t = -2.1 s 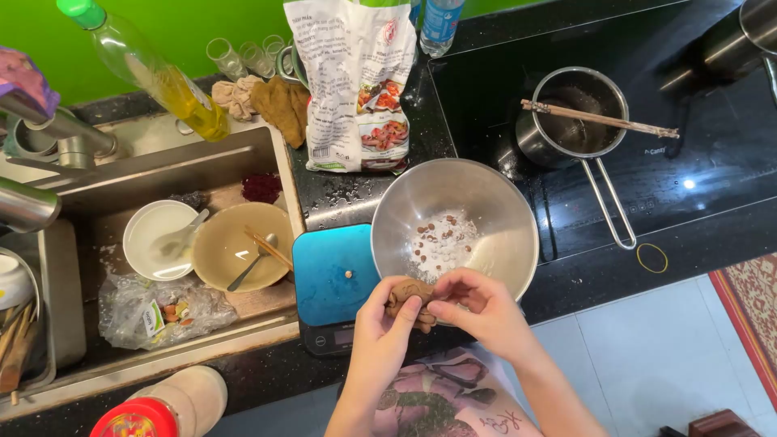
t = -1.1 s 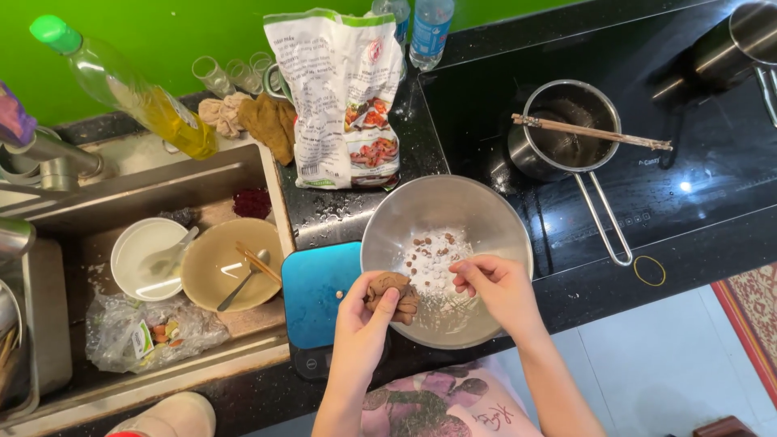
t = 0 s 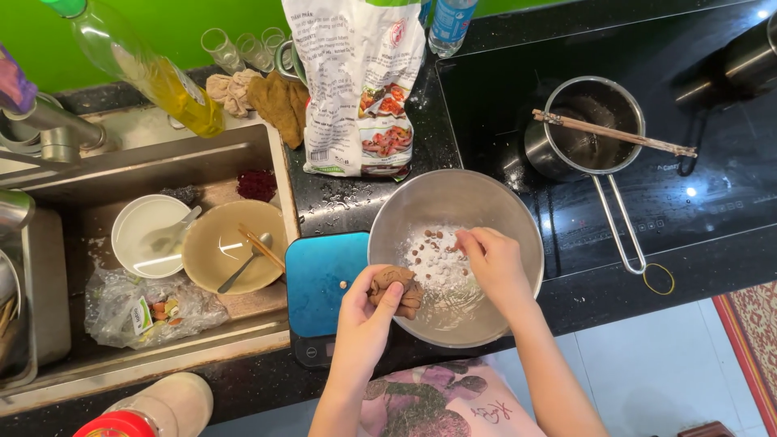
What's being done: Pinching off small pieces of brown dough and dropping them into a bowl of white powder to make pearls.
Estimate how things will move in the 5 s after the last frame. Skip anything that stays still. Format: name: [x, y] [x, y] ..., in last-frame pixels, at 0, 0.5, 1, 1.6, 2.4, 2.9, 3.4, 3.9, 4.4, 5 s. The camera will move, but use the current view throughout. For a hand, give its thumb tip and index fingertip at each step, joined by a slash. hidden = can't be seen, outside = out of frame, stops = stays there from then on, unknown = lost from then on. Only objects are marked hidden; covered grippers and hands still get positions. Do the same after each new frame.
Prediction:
lump of brown dough: [396, 291] [397, 292] [406, 296] [384, 288] [392, 292] [390, 292] [389, 291] [388, 290] [391, 289] [425, 300]
left hand: [398, 283]/[403, 273] [400, 284]/[404, 273] [413, 290]/[417, 279] [386, 279]/[392, 271] [394, 284]/[400, 275] [393, 283]/[400, 276] [394, 283]/[400, 276] [391, 283]/[397, 275] [384, 290]/[396, 270] [420, 314]/[410, 287]
right hand: [461, 236]/[461, 242] [446, 253]/[450, 233] [428, 301]/[427, 288] [456, 267]/[451, 242] [459, 273]/[452, 271] [465, 260]/[454, 262] [474, 273]/[462, 285] [459, 285]/[453, 276] [433, 260]/[428, 232] [431, 312]/[431, 285]

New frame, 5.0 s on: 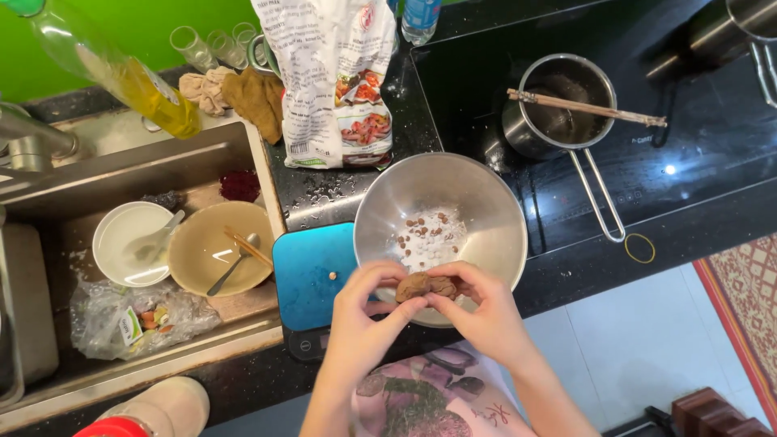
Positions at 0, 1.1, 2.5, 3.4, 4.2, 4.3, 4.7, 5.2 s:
lump of brown dough: [425, 288] [442, 281] [444, 336] [432, 339] [434, 331] [441, 333] [467, 337] [463, 343]
left hand: [421, 302]/[409, 275] [453, 316]/[424, 256] [464, 373]/[449, 303] [455, 359]/[424, 327] [456, 347]/[418, 323] [458, 348]/[425, 326] [478, 351]/[453, 336] [482, 349]/[453, 342]
right hand: [432, 299]/[430, 273] [464, 283]/[460, 244] [491, 302]/[466, 261] [460, 342]/[469, 321] [501, 291]/[491, 293] [500, 294]/[492, 299] [526, 295]/[513, 293] [535, 304]/[520, 311]

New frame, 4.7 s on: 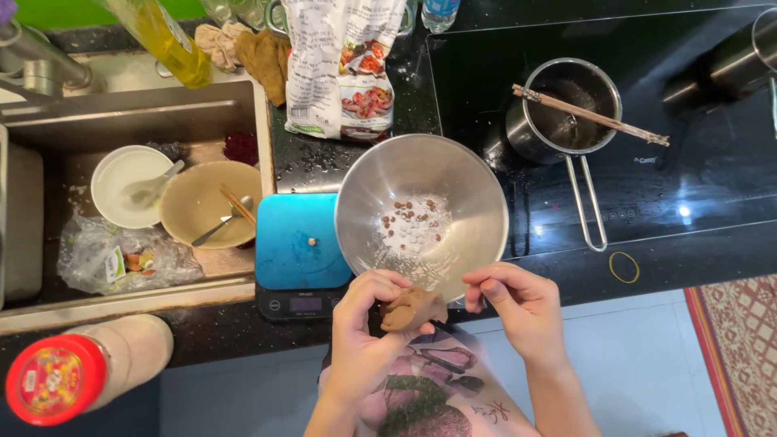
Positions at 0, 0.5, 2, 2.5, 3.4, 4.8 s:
lump of brown dough: [413, 310] [409, 315] [376, 256] stops
left hand: [422, 325]/[398, 306] [427, 325]/[399, 312] [391, 270]/[374, 248] [389, 261]/[377, 242] [386, 257]/[372, 239] [393, 262]/[376, 246]
right hand: [483, 284]/[471, 280] [490, 293]/[475, 298] [421, 256]/[412, 234] [458, 241]/[454, 241] [457, 252]/[452, 247] [407, 227]/[405, 201]

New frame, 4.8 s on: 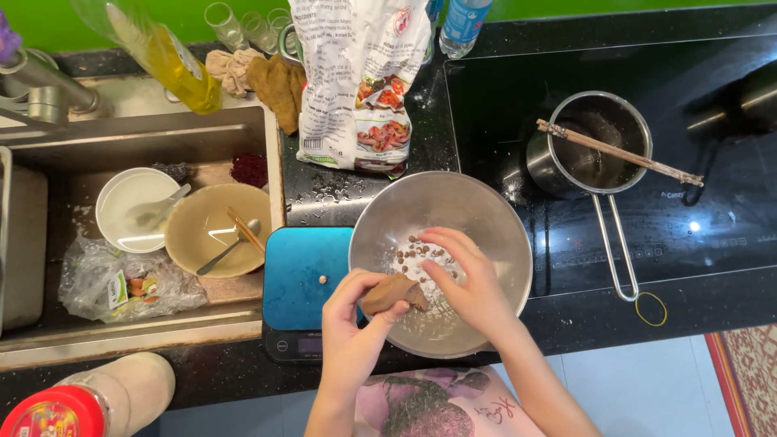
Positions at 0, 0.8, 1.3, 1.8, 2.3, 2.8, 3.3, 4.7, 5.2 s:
lump of brown dough: [392, 294] [408, 295] [392, 289] [381, 286] [386, 285] [383, 287] [390, 291] [363, 278] [364, 279]
left hand: [410, 305]/[392, 287] [423, 306]/[410, 290] [408, 297]/[399, 283] [398, 295]/[386, 284] [399, 292]/[389, 280] [399, 292]/[387, 281] [401, 294]/[396, 284] [368, 282]/[366, 267] [367, 282]/[365, 266]
right hand: [424, 265]/[422, 237] [481, 280]/[478, 270] [470, 287]/[471, 275] [457, 284]/[458, 273] [468, 270]/[461, 257] [430, 270]/[438, 265] [426, 283]/[414, 250] [460, 287]/[448, 273] [484, 279]/[472, 313]

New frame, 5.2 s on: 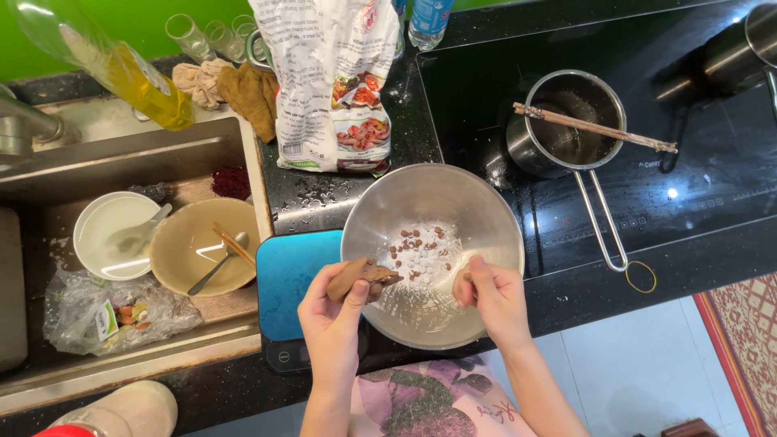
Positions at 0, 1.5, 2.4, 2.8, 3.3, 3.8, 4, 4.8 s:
lump of brown dough: [359, 279] [375, 263] [362, 271] [386, 276] [382, 279] [364, 276] [364, 277] [372, 282]
left hand: [363, 281]/[360, 266] [378, 261]/[376, 249] [368, 273]/[365, 258] [394, 279]/[387, 264] [387, 280]/[382, 265] [369, 275]/[363, 261] [368, 277]/[363, 263] [378, 285]/[375, 269]
right hand: [480, 266]/[471, 300] [448, 273]/[444, 263] [432, 275]/[432, 265] [421, 295]/[417, 261] [454, 263]/[446, 269] [462, 257]/[449, 246] [455, 264]/[450, 258] [450, 281]/[444, 278]

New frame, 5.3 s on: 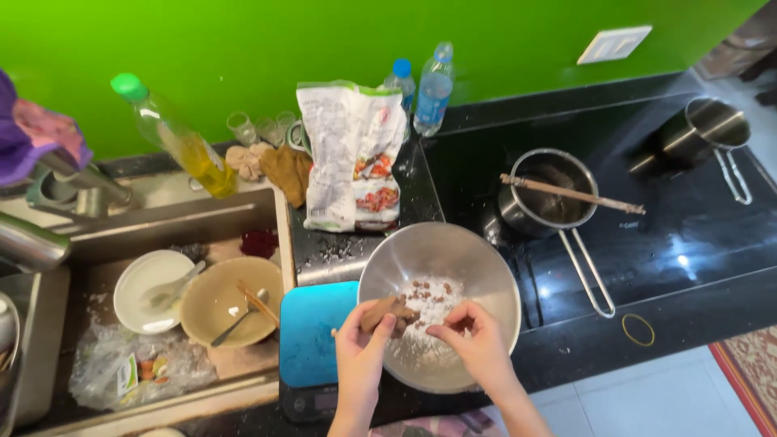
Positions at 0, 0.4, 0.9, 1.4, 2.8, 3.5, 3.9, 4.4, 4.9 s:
lump of brown dough: [387, 316] [387, 316] [394, 321] [400, 333] [380, 327] [378, 326] [376, 325] [378, 319] [370, 315]
left hand: [389, 316]/[388, 303] [389, 317]/[390, 305] [398, 321]/[396, 307] [405, 334]/[401, 321] [382, 327]/[381, 313] [379, 326]/[378, 313] [378, 325]/[375, 315] [380, 320]/[378, 308] [373, 315]/[372, 306]
right hand: [433, 331]/[446, 325] [432, 321]/[433, 312] [422, 332]/[420, 307] [434, 330]/[436, 324] [463, 324]/[451, 322] [450, 308]/[444, 299] [449, 298]/[449, 297] [442, 311]/[438, 306] [433, 301]/[431, 299]

